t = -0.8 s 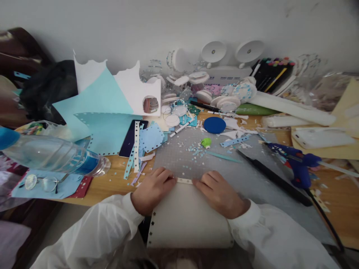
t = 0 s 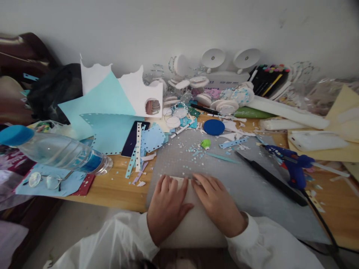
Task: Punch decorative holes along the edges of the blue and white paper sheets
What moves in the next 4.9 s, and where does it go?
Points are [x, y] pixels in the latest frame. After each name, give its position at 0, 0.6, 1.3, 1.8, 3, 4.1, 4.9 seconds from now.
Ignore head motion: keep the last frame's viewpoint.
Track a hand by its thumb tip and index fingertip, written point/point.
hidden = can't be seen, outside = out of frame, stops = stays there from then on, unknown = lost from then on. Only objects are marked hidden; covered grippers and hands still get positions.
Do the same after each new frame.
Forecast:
white paper sheet with punched edges: [195, 220] [197, 215] [184, 213] [169, 208] hidden [166, 202] [184, 218]
black craft knife: [272, 179] [272, 179] [272, 179] [272, 179] [248, 202] [233, 187] [234, 196]
left hand: [192, 204]/[188, 179] [192, 205]/[186, 179] [176, 198]/[177, 172] [205, 206]/[197, 178] unknown
right hand: [199, 190]/[190, 182] [219, 205]/[213, 187] [214, 218]/[209, 196] [217, 216]/[211, 195] [253, 210]/[231, 195] [234, 193]/[213, 181] [242, 204]/[216, 191]

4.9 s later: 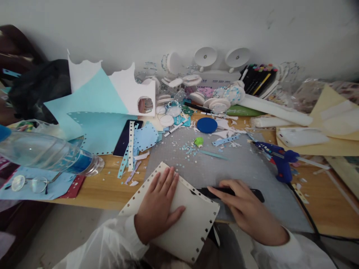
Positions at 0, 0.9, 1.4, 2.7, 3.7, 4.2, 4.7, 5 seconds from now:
white paper sheet with punched edges: [177, 217] [176, 219] [176, 221] [175, 213] [169, 206] [169, 206] [173, 201] [190, 200]
black craft knife: [225, 193] [202, 175] [197, 174] [250, 169] [242, 160] stops
white punched paper strip: hidden hidden [194, 196] [197, 194] [142, 127] [146, 125] [145, 131] [145, 131]
left hand: [185, 207]/[180, 175] [183, 210]/[181, 177] [175, 206]/[171, 171] [172, 177]/[174, 172] [138, 140]/[135, 135] [152, 146]/[148, 133] [160, 151]/[161, 137] [176, 170]/[169, 176]
right hand: [233, 200]/[208, 189] [206, 181]/[188, 172] [202, 179]/[184, 170] [246, 173]/[244, 162] [210, 202]/[209, 205] [210, 201]/[209, 205] [217, 192]/[214, 195] [233, 174]/[228, 174]

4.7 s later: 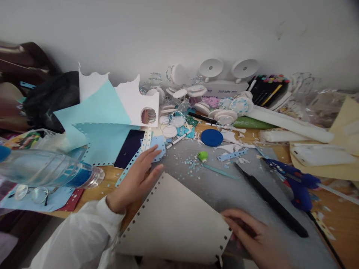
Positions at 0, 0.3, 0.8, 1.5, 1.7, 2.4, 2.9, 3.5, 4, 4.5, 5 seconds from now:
white paper sheet with punched edges: [173, 223] [191, 228] [188, 218] [183, 212] [180, 213] [180, 214] [179, 214] [180, 215] [178, 219] [180, 212] [180, 210]
small green hole punch: [203, 156] [203, 156] [206, 152] [190, 174] [189, 174] [188, 175] [187, 176] [189, 176] [186, 180] [189, 174] [191, 171]
left hand: [161, 167]/[163, 152] [177, 190]/[169, 195] [189, 181]/[179, 190] [182, 176]/[172, 186] [181, 175]/[177, 185] [180, 173]/[178, 181] [178, 174]/[178, 181] [180, 178]/[180, 179] [188, 191]/[180, 184] [180, 176]/[175, 183] [178, 177]/[172, 184]
right hand: [223, 217]/[219, 219] [241, 199]/[236, 197] [203, 156]/[205, 150] [187, 183]/[184, 166] [186, 183]/[183, 167] [185, 181]/[184, 170] [183, 184]/[183, 170] [184, 181]/[186, 176] [182, 184]/[182, 180] [185, 179]/[185, 173] [185, 179]/[186, 169]

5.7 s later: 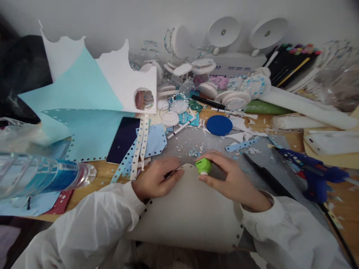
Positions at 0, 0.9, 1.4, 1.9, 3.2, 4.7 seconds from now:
white paper sheet with punched edges: [188, 211] [186, 223] [185, 224] [187, 218] stops
small green hole punch: [204, 166] [192, 179] [191, 178] [194, 173] [193, 173] [191, 186]
left hand: [182, 173]/[177, 180] [197, 198]/[185, 182] [197, 194]/[185, 185] [187, 172]/[183, 177] [188, 176]/[185, 176] [192, 194]/[195, 182]
right hand: [198, 175]/[198, 164] [190, 185]/[189, 180] [193, 183]/[189, 181] [190, 179]/[191, 173] [191, 180]/[187, 167] [197, 185]/[196, 186]

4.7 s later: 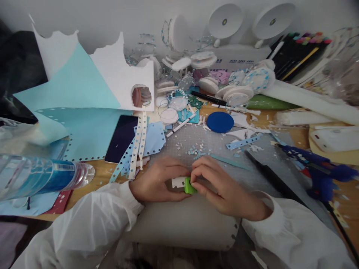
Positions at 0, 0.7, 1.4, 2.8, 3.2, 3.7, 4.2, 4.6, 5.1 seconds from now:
small green hole punch: [190, 186] [190, 184] [189, 178] [187, 176] [187, 176] [187, 176] [189, 179] [187, 176] [187, 174]
teal tweezers: [229, 161] [229, 161] [217, 158] [232, 145] [230, 146] [241, 152] [254, 174] [237, 138] [222, 154]
left hand: [191, 194]/[194, 182] [190, 192]/[193, 180] [190, 189]/[195, 172] [184, 183]/[192, 172] [189, 188]/[191, 172] [188, 182]/[191, 171] [192, 187]/[191, 175] [192, 187]/[187, 174] [190, 175]/[186, 169]
right hand: [196, 185]/[195, 186] [203, 168]/[202, 171] [219, 150]/[218, 146] [224, 148]/[229, 144] [220, 151]/[225, 145] [221, 159]/[229, 155] [217, 173]/[222, 173] [231, 147]/[231, 144] [187, 183]/[184, 171]

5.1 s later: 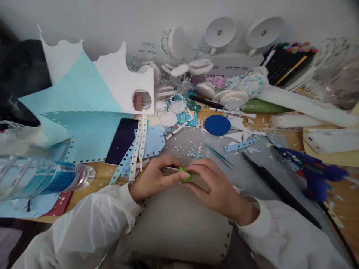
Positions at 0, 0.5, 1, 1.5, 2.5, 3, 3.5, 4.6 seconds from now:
small green hole punch: [186, 175] [199, 165] [191, 178] [190, 183] [193, 187] [193, 200] [194, 198] [213, 174]
left hand: [189, 175]/[185, 171] [178, 162]/[180, 152] [186, 188]/[190, 171] [187, 192]/[190, 176] [187, 199]/[194, 180] [187, 203]/[195, 189] [189, 200]/[196, 184] [183, 170]/[182, 172]
right hand: [186, 184]/[183, 172] [201, 173]/[203, 165] [192, 185]/[191, 173] [192, 189]/[191, 181] [197, 200]/[197, 173] [193, 216]/[189, 187] [196, 215]/[191, 184] [207, 187]/[201, 167]

